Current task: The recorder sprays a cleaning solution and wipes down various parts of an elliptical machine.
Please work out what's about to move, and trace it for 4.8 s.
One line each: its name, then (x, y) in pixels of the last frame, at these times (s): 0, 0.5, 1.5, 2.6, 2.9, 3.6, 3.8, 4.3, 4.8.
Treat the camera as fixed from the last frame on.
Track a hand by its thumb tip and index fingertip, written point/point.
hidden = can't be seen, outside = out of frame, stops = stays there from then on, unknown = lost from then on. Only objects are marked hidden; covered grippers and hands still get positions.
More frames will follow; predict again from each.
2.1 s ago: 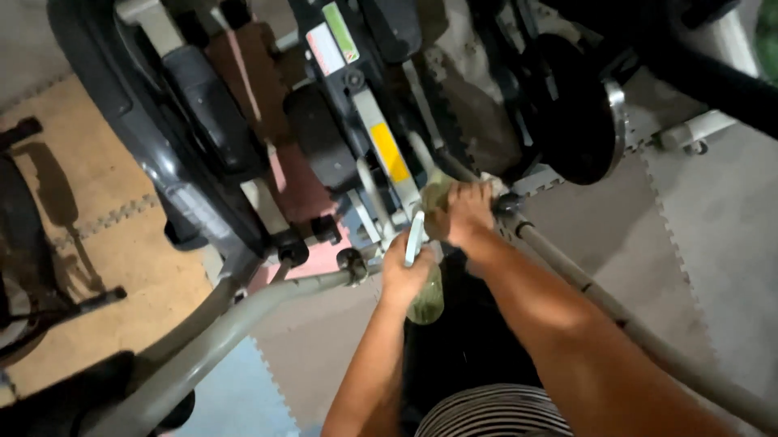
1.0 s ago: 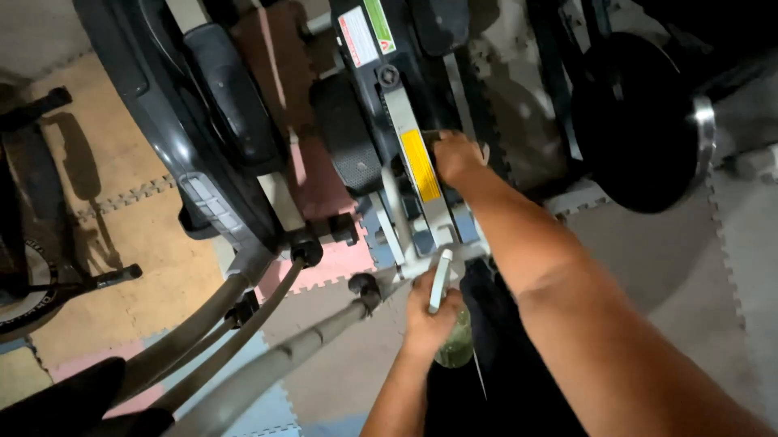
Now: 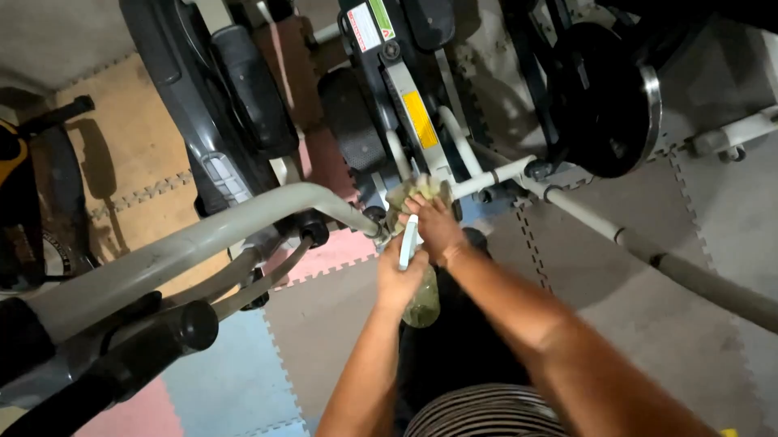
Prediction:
green spray bottle with pale blue trigger: (418, 285) (416, 289) (399, 296) (424, 290) (434, 286) (436, 274) (439, 266) (426, 231) (418, 217)
yellow-green cleaning cloth: (419, 194) (426, 196) (382, 147) (437, 182) (437, 151) (442, 177) (443, 164) (394, 111) (406, 138)
left hand: (420, 252)/(416, 234) (419, 254)/(412, 240) (395, 267)/(388, 252) (426, 254)/(414, 232) (433, 250)/(426, 231) (438, 240)/(429, 220) (438, 233)/(433, 215) (418, 199)/(414, 188) (415, 185)/(400, 169)
right hand: (424, 236)/(401, 212) (430, 223)/(432, 205) (385, 186)/(376, 158) (455, 217)/(438, 185) (419, 190)/(416, 162) (444, 204)/(436, 194) (437, 202)/(425, 178) (399, 136)/(385, 120) (418, 173)/(400, 153)

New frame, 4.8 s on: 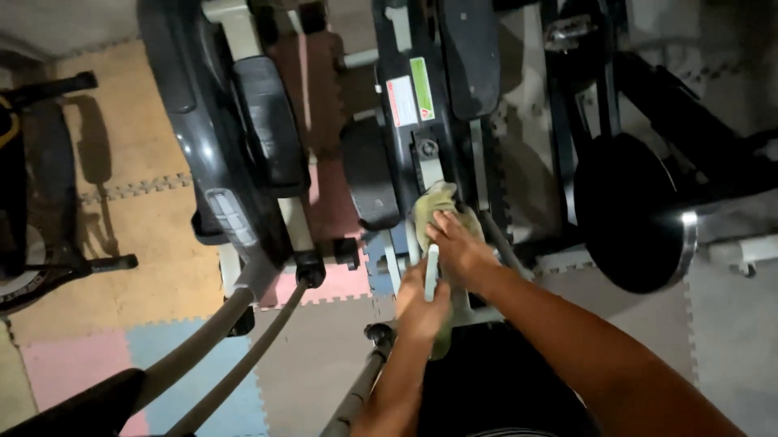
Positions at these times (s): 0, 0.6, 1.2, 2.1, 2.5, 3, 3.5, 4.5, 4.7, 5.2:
green spray bottle with pale blue trigger: (438, 318) (434, 327) (433, 329) (437, 328) (436, 346) (434, 379) (426, 406) outside outside outside
yellow-green cleaning cloth: (438, 209) (443, 219) (440, 179) (446, 238) (447, 160) (464, 223) (416, 218) (374, 303) (353, 306) (324, 308)
left hand: (441, 281)/(427, 255) (434, 290)/(425, 263) (431, 291)/(423, 268) (436, 294)/(425, 269) (435, 312)/(423, 284) (440, 344)/(432, 314) (427, 369)/(415, 338) (363, 411)/(356, 384) (355, 420)/(343, 389) (355, 429)/(342, 387)
right hand: (443, 251)/(428, 223) (442, 284)/(437, 262) (432, 230)/(433, 221) (463, 294)/(444, 266) (451, 170)/(453, 154) (466, 243)/(468, 231) (419, 266)/(411, 227) (400, 317)/(402, 269) (365, 323)/(377, 279) (343, 324)/(352, 284)

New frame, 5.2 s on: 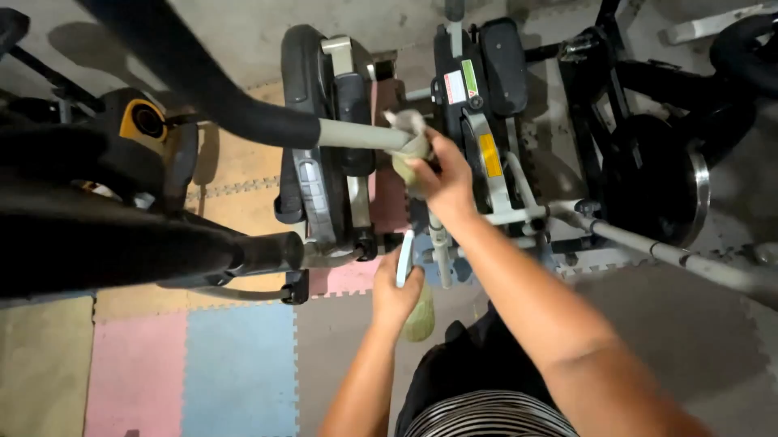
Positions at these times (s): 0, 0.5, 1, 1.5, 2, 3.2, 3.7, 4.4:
green spray bottle with pale blue trigger: (416, 302) (408, 283) (401, 271) (412, 265) (418, 261) (370, 260) stops
yellow-green cleaning cloth: (411, 148) (415, 151) (373, 136) (365, 133) (420, 131) (403, 113) (395, 111) (405, 135)
left hand: (416, 270)/(407, 245) (405, 248)/(396, 224) (389, 236)/(376, 225) (397, 231)/(376, 210) (404, 226)/(389, 218) (368, 217)/(359, 179) (373, 220)/(365, 188) (378, 219)/(366, 182)
right hand: (420, 159)/(427, 133) (409, 161)/(415, 137) (364, 163)/(375, 121) (351, 152)/(368, 113) (403, 146)/(418, 126) (379, 133)/(400, 91) (375, 117)/(400, 65) (381, 127)/(386, 107)

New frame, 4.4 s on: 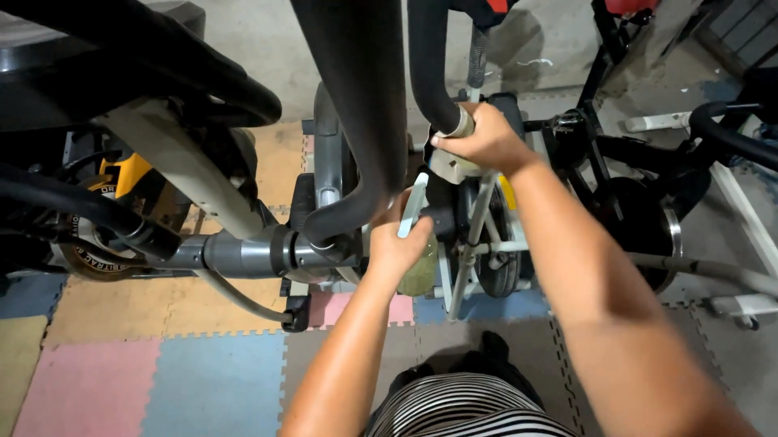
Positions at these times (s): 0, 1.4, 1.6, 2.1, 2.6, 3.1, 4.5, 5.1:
green spray bottle with pale blue trigger: (418, 256) (427, 261) (428, 260) (438, 272) (447, 274) (460, 269) (414, 233) (409, 217)
yellow-green cleaning cloth: (453, 152) (470, 151) (475, 146) (469, 170) (466, 190) (464, 209) (394, 41) (454, 112)
left hand: (425, 219)/(417, 188) (436, 224)/(430, 196) (438, 225)/(438, 200) (445, 241)/(444, 213) (452, 244)/(449, 224) (460, 241)/(457, 225) (416, 186)/(385, 141) (420, 175)/(359, 109)
right hand: (436, 143)/(440, 129) (455, 155)/(459, 145) (462, 149)/(471, 134) (463, 162)/(471, 154) (459, 191)/(463, 184) (455, 219)/(462, 209) (379, 91)/(397, 24) (454, 109)/(452, 81)

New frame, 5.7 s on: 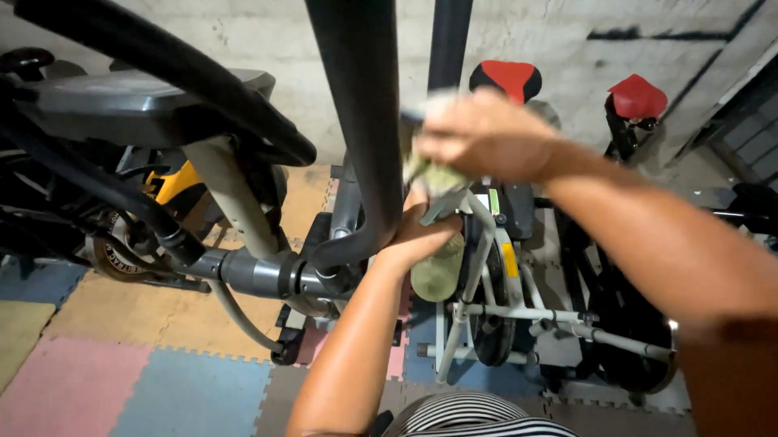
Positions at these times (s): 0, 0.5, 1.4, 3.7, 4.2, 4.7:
green spray bottle with pale blue trigger: (438, 255) (435, 251) (437, 242) (467, 204) (461, 211) (458, 214)
yellow-green cleaning cloth: (435, 152) (430, 123) (415, 27) (422, 48) (427, 58) (460, 68)
left hand: (455, 222)/(452, 211) (455, 213)/(438, 180) (456, 213)/(455, 160) (487, 138)/(445, 94) (480, 144)/(438, 86) (467, 131)/(415, 68)
right hand: (445, 147)/(426, 137) (423, 167)/(432, 146) (432, 50)/(445, 43) (441, 60)/(448, 43) (445, 58)/(451, 33) (466, 61)/(464, 40)

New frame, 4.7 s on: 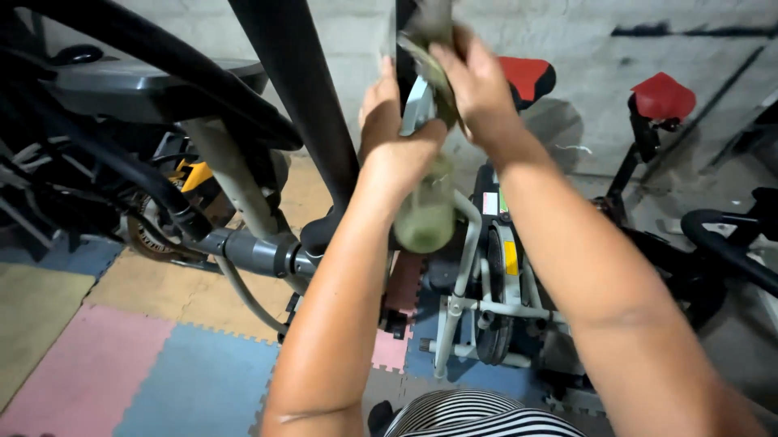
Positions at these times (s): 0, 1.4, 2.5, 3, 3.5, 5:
green spray bottle with pale blue trigger: (424, 192) (435, 167) (426, 193) (433, 219) (430, 258) (299, 210)
yellow-green cleaning cloth: (433, 55) (449, 95) (454, 166) hidden hidden hidden
left hand: (435, 114)/(384, 53) (444, 96)/(429, 77) (440, 134)/(423, 84) (425, 175)/(415, 137) (428, 211)/(414, 178) (279, 162)/(238, 96)
right hand: (436, 47)/(437, 28) (463, 68)/(437, 67) (455, 165)/(446, 158) unknown

